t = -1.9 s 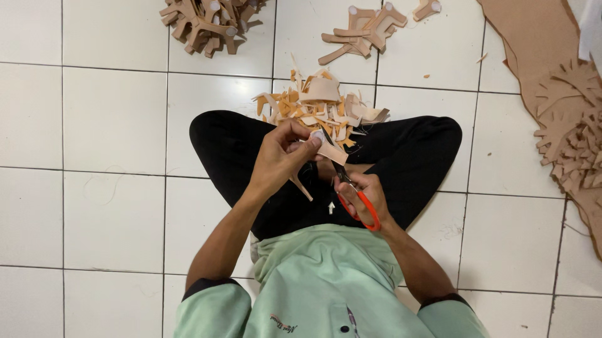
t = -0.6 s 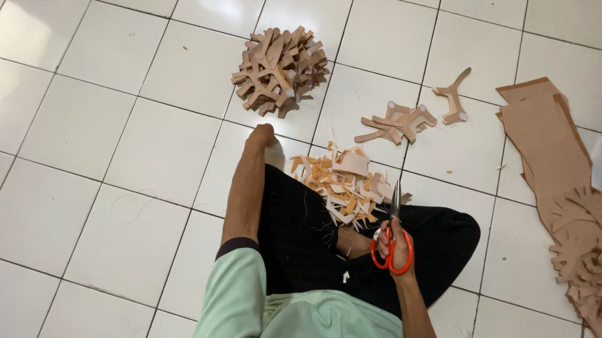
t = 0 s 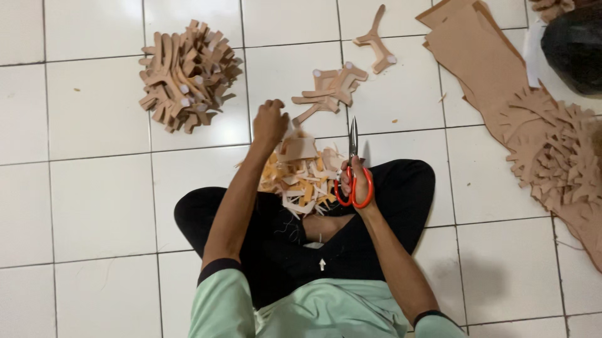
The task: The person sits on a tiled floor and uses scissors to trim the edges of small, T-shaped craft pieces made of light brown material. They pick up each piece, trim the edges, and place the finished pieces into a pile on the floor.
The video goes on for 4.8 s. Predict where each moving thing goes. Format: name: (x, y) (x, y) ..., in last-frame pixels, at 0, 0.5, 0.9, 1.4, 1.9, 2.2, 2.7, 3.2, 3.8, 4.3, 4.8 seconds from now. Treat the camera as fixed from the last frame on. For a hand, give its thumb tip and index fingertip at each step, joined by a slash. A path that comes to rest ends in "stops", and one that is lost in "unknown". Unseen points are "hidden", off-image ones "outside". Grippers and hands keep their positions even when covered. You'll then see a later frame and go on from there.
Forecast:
red-handled scissors: (354, 169) (355, 163) (398, 156) (418, 139) (375, 148) (369, 158) (428, 161) (373, 194) (365, 196) (373, 200) (364, 197)
light brown T-shaped craft piece: (336, 87) (338, 84) (306, 115) (313, 147) (343, 153) (337, 164) (394, 139) (339, 194) (336, 213) (341, 210) (339, 202)
light brown T-shaped craft piece: hidden hidden (299, 112) (377, 133) (374, 119) stops
cream and yellow offcut: hidden hidden hidden hidden hidden hidden hidden (301, 156) (302, 152) (302, 150) (297, 122)
left hand: (289, 110)/(285, 100) (324, 91)/(323, 87) (296, 152)/(299, 143) (326, 134)/(315, 122) (330, 153)/(326, 148) (329, 159)/(328, 161) (299, 156)/(290, 137) (321, 157)/(323, 146) (317, 163)/(328, 164) (298, 157)/(293, 145) (331, 192)/(326, 190)
right hand: (358, 155)/(342, 168) (367, 145)/(344, 157) (393, 146)/(384, 149) (394, 134)/(406, 131) (358, 150)/(367, 143) (348, 160)/(358, 146) (407, 151)/(421, 155) (353, 194)/(363, 189) (349, 202)/(359, 194) (354, 200)/(368, 193) (348, 193)/(361, 185)

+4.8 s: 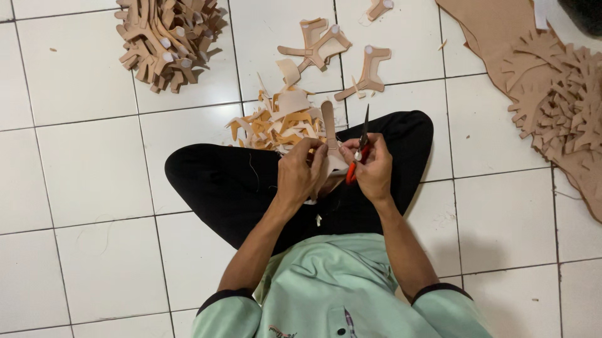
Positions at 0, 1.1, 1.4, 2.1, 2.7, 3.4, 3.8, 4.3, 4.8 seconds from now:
red-handled scissors: (359, 152) (358, 161) (370, 131) (331, 172) (336, 165) (331, 169) (338, 144) (339, 160) (341, 156)
light brown T-shaped craft piece: (333, 155) (316, 149) (333, 150) (288, 146) (298, 127) (292, 152) (285, 116) (295, 127) (294, 129)
left hand: (325, 147)/(320, 145) (308, 141)/(300, 136) (307, 152)/(300, 137) (290, 143)/(285, 134) (294, 146)/(289, 140) (290, 149)/(287, 140) (311, 162)/(307, 151) (303, 149)/(304, 151) (299, 145)/(301, 147)
right hand: (343, 149)/(356, 141) (352, 163)/(343, 166) (344, 137)/(350, 126) (319, 183)/(334, 159) (320, 173)/(328, 158) (319, 181)/(336, 157) (317, 151)/(327, 137) (317, 158)/(328, 150) (321, 162)/(330, 154)

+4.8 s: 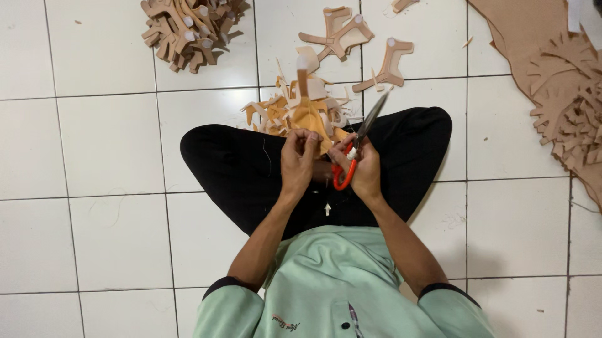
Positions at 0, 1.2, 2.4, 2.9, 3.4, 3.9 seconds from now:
red-handled scissors: (354, 148) (357, 149) (342, 188) (337, 165) (338, 163) (335, 179)
light brown T-shaped craft piece: (309, 117) (317, 132) (312, 161) (300, 148) (308, 139) (268, 130)
left hand: (313, 134)/(314, 136) (310, 147)/(303, 131) (304, 144)/(304, 141) (321, 155)/(320, 145) (321, 151)/(322, 142) (295, 132)/(295, 122)
right hand: (333, 153)/(343, 145) (330, 150)/(342, 142) (351, 182)/(337, 196) (332, 163)/(340, 153) (328, 159)/(342, 148) (338, 180)/(327, 187)

